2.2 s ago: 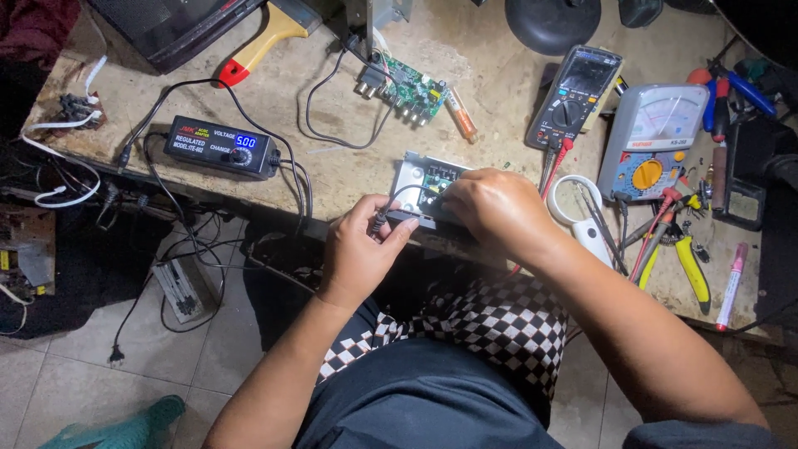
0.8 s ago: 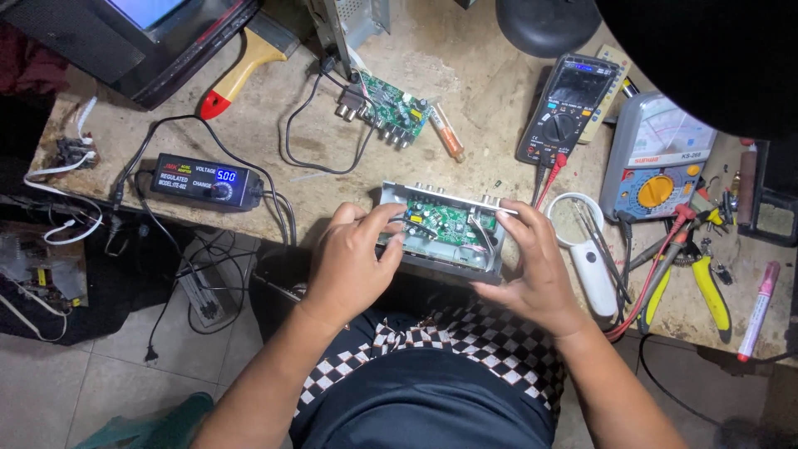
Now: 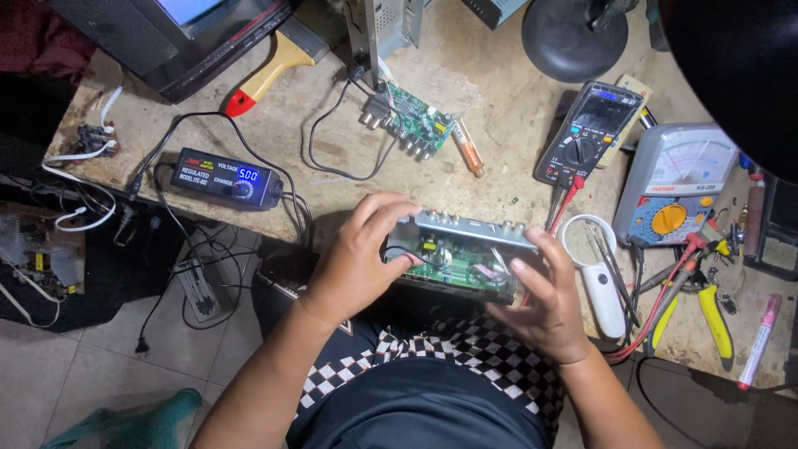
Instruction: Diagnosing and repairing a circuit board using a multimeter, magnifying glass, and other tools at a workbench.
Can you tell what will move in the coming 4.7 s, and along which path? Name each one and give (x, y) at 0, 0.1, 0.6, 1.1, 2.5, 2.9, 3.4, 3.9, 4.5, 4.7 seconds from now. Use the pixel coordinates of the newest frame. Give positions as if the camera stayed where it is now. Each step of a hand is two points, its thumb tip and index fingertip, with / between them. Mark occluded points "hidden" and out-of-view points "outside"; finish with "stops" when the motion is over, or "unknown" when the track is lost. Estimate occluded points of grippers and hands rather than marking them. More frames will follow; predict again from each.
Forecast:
open metal set-top box with green circuit board: (456, 256) (462, 252) (459, 250) (460, 246) (455, 242) (456, 232) stops
black power cord of the set-top box: (399, 253) (396, 246) (406, 241) (404, 240) hidden (367, 276) (377, 320) (397, 363) (446, 388) (457, 322)
left hand: (409, 259)/(421, 207) (411, 256)/(421, 202) (413, 253)/(420, 204) (412, 253)/(415, 200) (408, 231)/(388, 187) (373, 289)/(358, 280) (382, 343)/(388, 346) (345, 330)/(373, 330) (343, 367)/(358, 377) outside
right hand: (482, 302)/(512, 264) (482, 297)/(517, 247) (484, 290)/(521, 234) (485, 291)/(526, 232) (483, 286)/(525, 221) (481, 278)/(526, 218) (401, 373)/(404, 337) (390, 404)/(401, 437) (506, 281)/(501, 407) (410, 260)/(411, 331)

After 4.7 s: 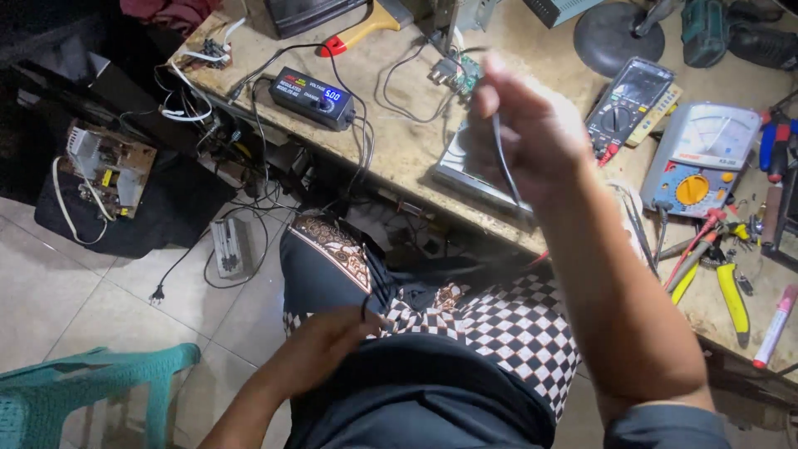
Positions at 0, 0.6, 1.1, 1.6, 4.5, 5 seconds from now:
black power cord of the set-top box: (505, 168) (288, 316) (378, 304) (411, 298) (283, 270) (283, 270)
left hand: (372, 324)/(384, 333) (203, 324)/(238, 330) (320, 330)/(305, 347) (424, 315)/(423, 305) unknown
right hand: (489, 68)/(484, 112) (427, 380)/(420, 374) (481, 375)/(470, 349) (466, 350)/(456, 298) unknown

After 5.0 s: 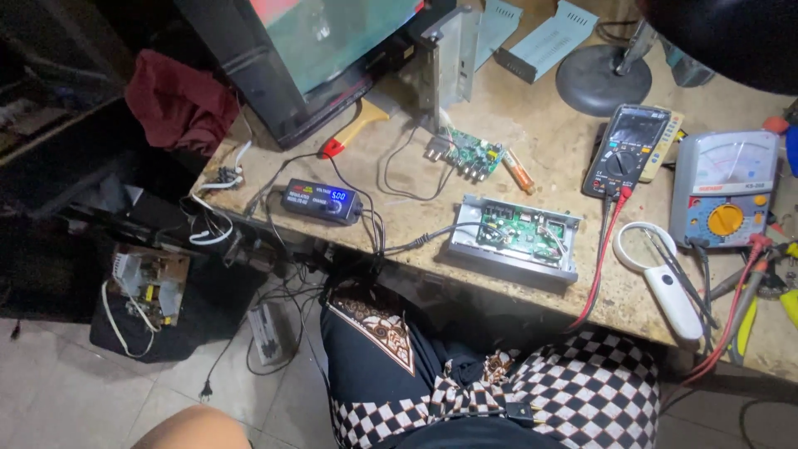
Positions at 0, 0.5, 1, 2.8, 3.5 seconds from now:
black two-pin mains plug: hidden hidden (256, 260) hidden (165, 163)

